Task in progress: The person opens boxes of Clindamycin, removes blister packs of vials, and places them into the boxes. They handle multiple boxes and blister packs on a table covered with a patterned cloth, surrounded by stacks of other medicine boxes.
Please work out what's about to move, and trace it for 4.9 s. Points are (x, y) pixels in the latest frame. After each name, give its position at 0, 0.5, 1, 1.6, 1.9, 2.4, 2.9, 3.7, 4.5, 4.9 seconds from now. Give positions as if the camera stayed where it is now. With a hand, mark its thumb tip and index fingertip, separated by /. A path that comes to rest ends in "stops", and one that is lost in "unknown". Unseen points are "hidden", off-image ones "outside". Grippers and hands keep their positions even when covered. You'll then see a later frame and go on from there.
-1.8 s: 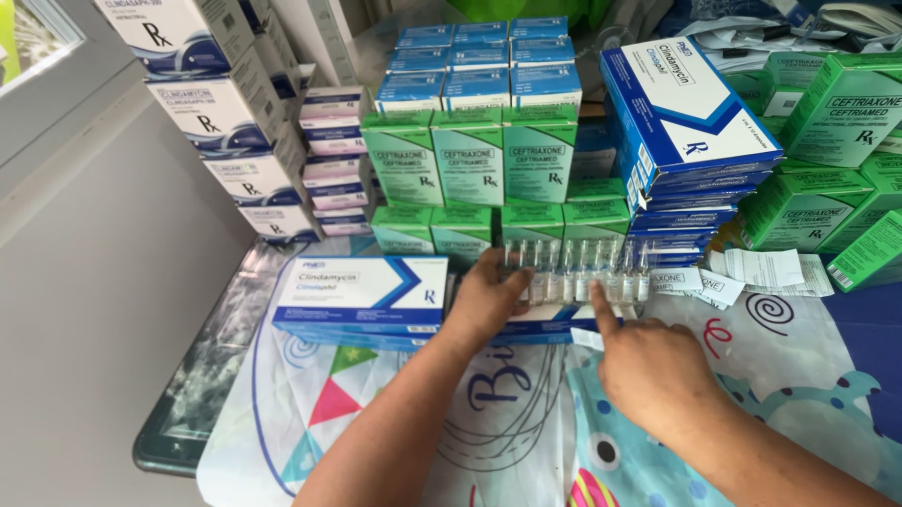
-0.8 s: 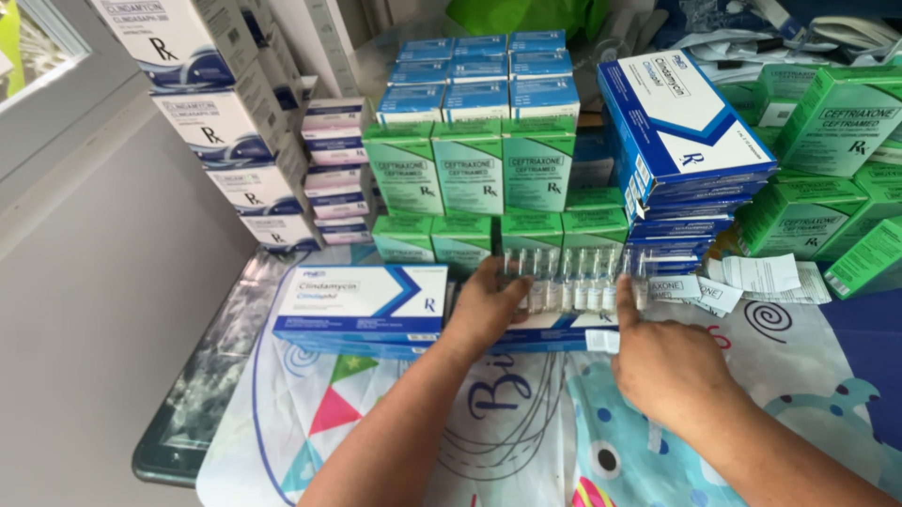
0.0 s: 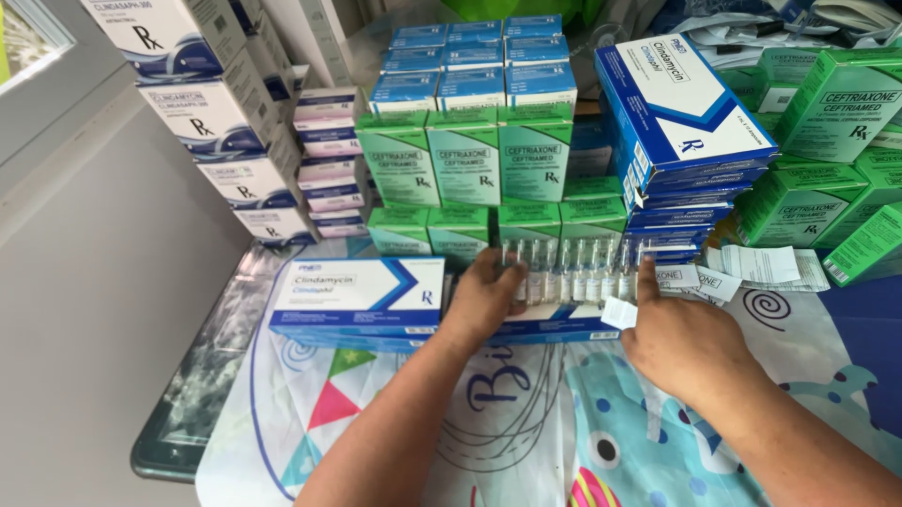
folded white paper leaflet: (620, 314) (613, 317) (619, 320) (601, 309) (596, 311) (587, 315) (600, 329) (592, 317) (608, 323) (613, 326)
left hand: (522, 267)/(517, 257) (510, 259)/(517, 257) (510, 263)/(519, 257) (533, 283)/(520, 258) (541, 289)/(521, 260) (520, 267)/(519, 260) (553, 291)/(513, 259) (534, 260)/(519, 263) (524, 261)/(517, 264) (522, 260)/(516, 258)
right hand: (632, 337)/(653, 262) (624, 340)/(640, 262) (635, 341)/(650, 269) (609, 340)/(606, 257) (606, 341)/(606, 258) (600, 342)/(570, 274) (611, 353)/(563, 291) (602, 349)/(564, 270) (617, 352)/(582, 275) (625, 363)/(600, 271)

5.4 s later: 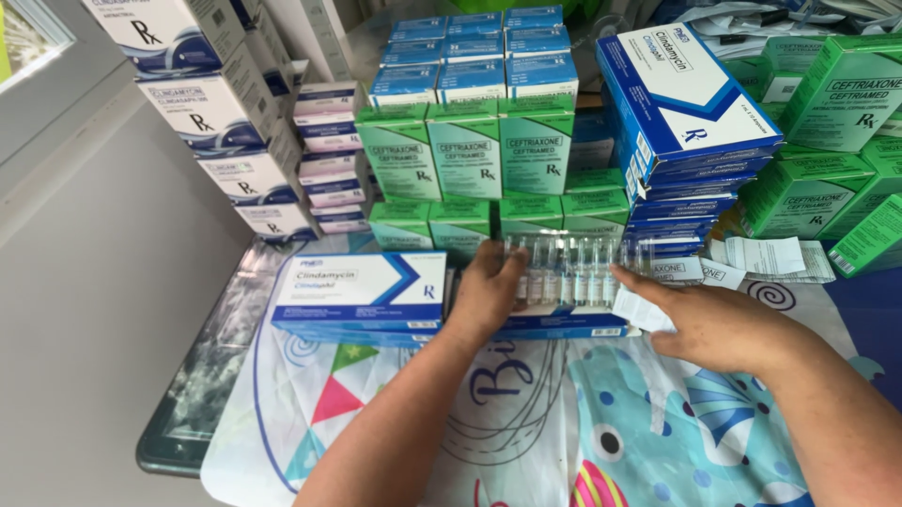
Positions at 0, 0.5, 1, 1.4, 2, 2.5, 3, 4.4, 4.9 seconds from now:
clear blister tray of vials: (576, 272) (585, 280) (588, 271) (622, 294) (726, 301) (714, 294) (679, 309) (671, 335) (660, 332)
folded white paper leaflet: (643, 310) (616, 275) (612, 277) (658, 276) (742, 278) (732, 264) (668, 289) (659, 306) (645, 306)
blue and white Clindamycin box: (540, 320) (540, 320) (540, 320) (540, 320) (548, 311) (554, 306) (556, 309) (554, 319) (549, 320)
left hand: (522, 251)/(517, 252) (519, 249)/(521, 244) (498, 252)/(517, 257) (537, 270)/(552, 270) (562, 364)/(562, 278) (564, 359)/(573, 272) (570, 357)/(573, 277) (561, 364)/(568, 288) (560, 362)/(565, 289)
right hand: (657, 342)/(622, 262) (621, 288)/(612, 263) (617, 285)/(668, 239) (665, 276)/(663, 259) (742, 283)/(747, 260) (733, 268)/(732, 244) (673, 296)/(684, 252) (661, 318)/(636, 301) (634, 305)/(647, 270)

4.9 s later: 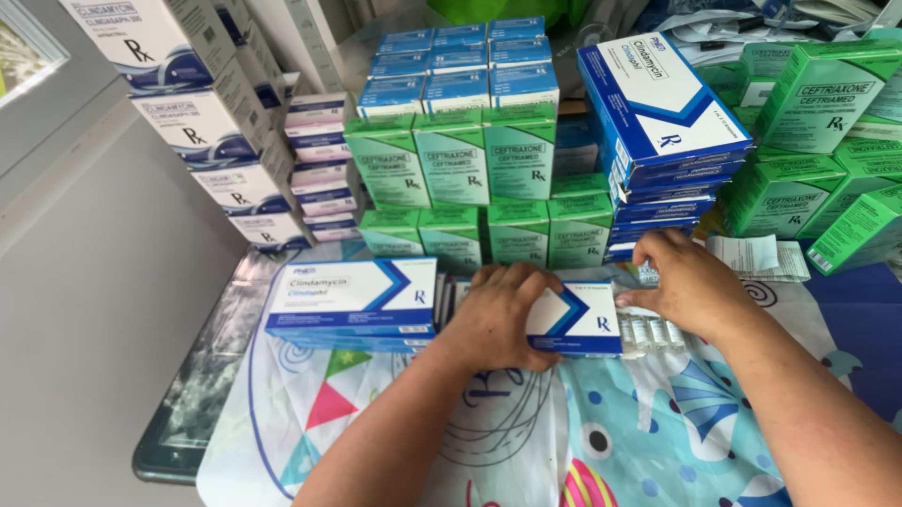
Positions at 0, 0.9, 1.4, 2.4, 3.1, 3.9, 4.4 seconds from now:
clear blister tray of vials: (650, 328) (643, 324) (633, 320) hidden hidden hidden hidden
right hand: (623, 302)/(636, 267) (623, 307)/(617, 288) (636, 292)/(659, 301) (624, 305)/(630, 296) (628, 304)/(623, 276) (632, 301)/(623, 289) (626, 301)/(634, 295)

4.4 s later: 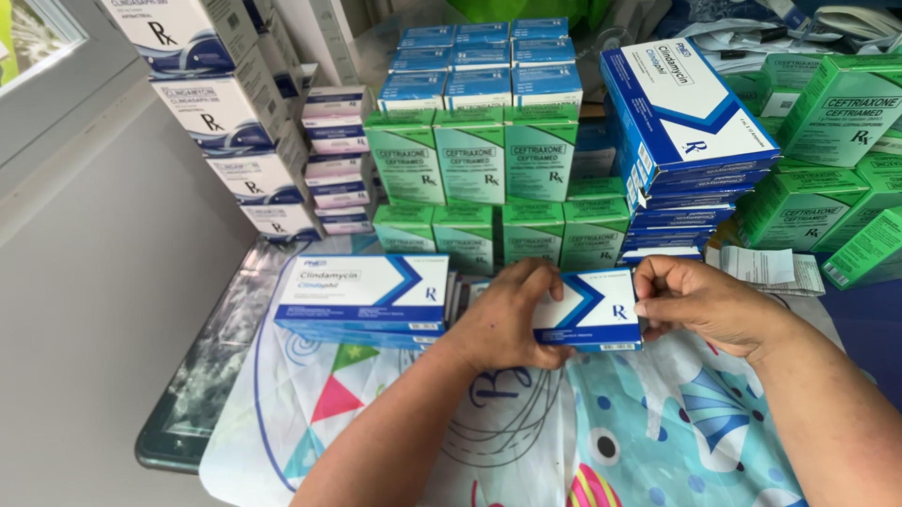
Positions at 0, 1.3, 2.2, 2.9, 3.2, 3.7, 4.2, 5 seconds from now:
blue and white Clindamycin box: (554, 310) (691, 172) (716, 101) (704, 83) stops
blue and white Clindamycin box: (364, 287) (364, 287) (364, 287) (364, 287) (364, 287) (354, 263) (360, 292) (506, 304)
left hand: (562, 355)/(554, 293) (585, 327)/(596, 320) (583, 319)/(592, 310) (585, 324)/(594, 313) (580, 316)/(586, 306) (495, 322)/(480, 223) (442, 338)/(430, 243) (576, 368)/(571, 261)
right hand: (637, 307)/(645, 302) (779, 219)/(753, 180) (716, 202)/(803, 168) (670, 232)/(681, 168) (652, 255)/(647, 232) (571, 327)/(555, 307) (563, 335)/(547, 317) (603, 294)/(583, 290)

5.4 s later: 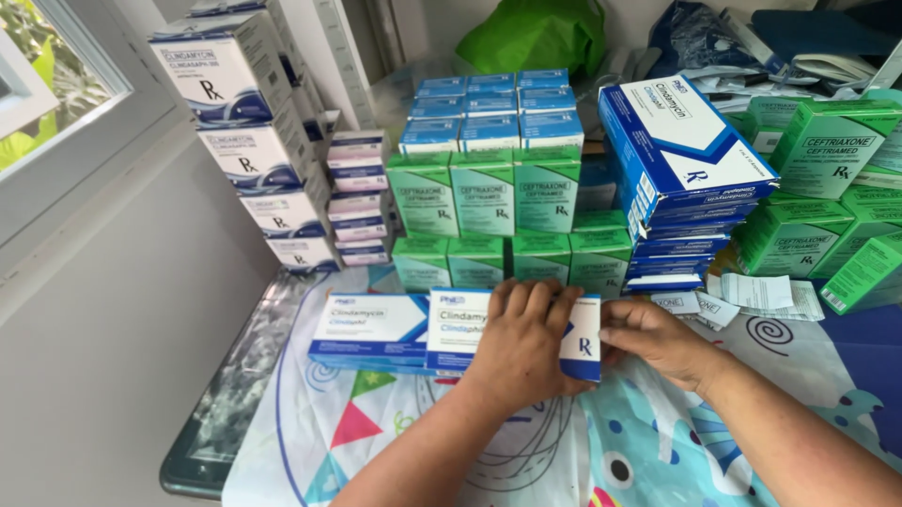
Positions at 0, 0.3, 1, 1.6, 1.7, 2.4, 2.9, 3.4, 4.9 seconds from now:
blue and white Clindamycin box: (513, 334) (514, 332) (513, 334) (505, 334) (503, 333) (501, 333) (509, 347) (531, 370) (547, 376)
clear blister tray of vials: hidden hidden hidden hidden hidden hidden hidden (626, 369) (701, 329)
left hand: (588, 388)/(574, 287) (588, 382)/(575, 285) (589, 384)/(578, 286) (582, 376)/(566, 284) (578, 371)/(561, 282) (583, 373)/(565, 280) (587, 393)/(571, 292) (612, 423)/(587, 324) (608, 430)/(590, 350)
right hand: (601, 332)/(581, 325) (603, 333)/(581, 321) (609, 327)/(599, 310) (589, 346)/(585, 328) (589, 346)/(583, 326) (599, 337)/(583, 324) (596, 338)/(589, 334) (627, 358)/(632, 345) (751, 283)/(744, 287)

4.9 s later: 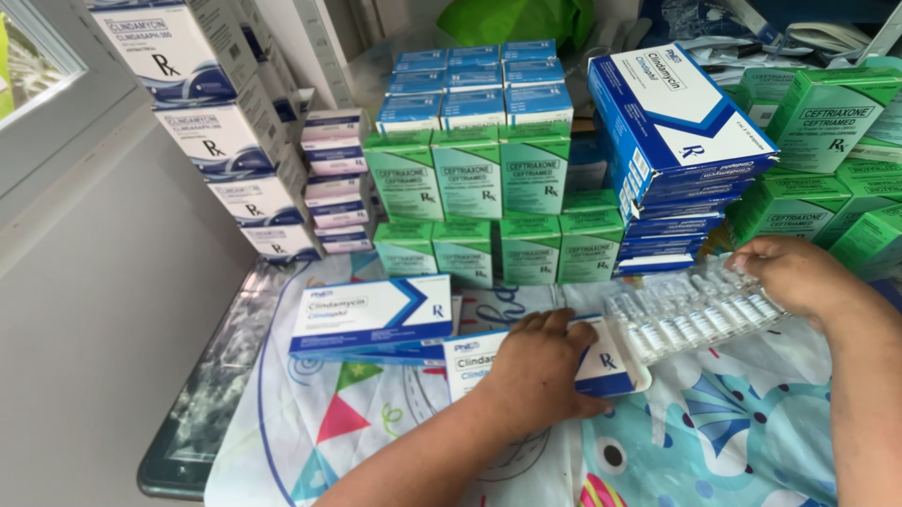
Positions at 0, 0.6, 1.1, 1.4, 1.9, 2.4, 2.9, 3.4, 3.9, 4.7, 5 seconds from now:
clear blister tray of vials: (693, 310) (678, 321) (585, 302) (563, 281) stops
left hand: (601, 414)/(584, 333) (595, 364)/(604, 342) (513, 279)/(519, 265) (489, 272)/(498, 256) (496, 275)/(501, 258) (502, 277)/(508, 261) (502, 290)/(510, 262) (513, 280)/(515, 265) stops
right hand: (744, 262)/(736, 266) (721, 271)/(704, 276) (642, 280)/(624, 274) (622, 295)/(600, 278) (628, 282)/(604, 281) (616, 299)/(601, 286) (608, 294)/(603, 286) (606, 296)/(604, 288) (629, 275)/(606, 280) (594, 305)/(605, 273) (589, 296)/(604, 279)

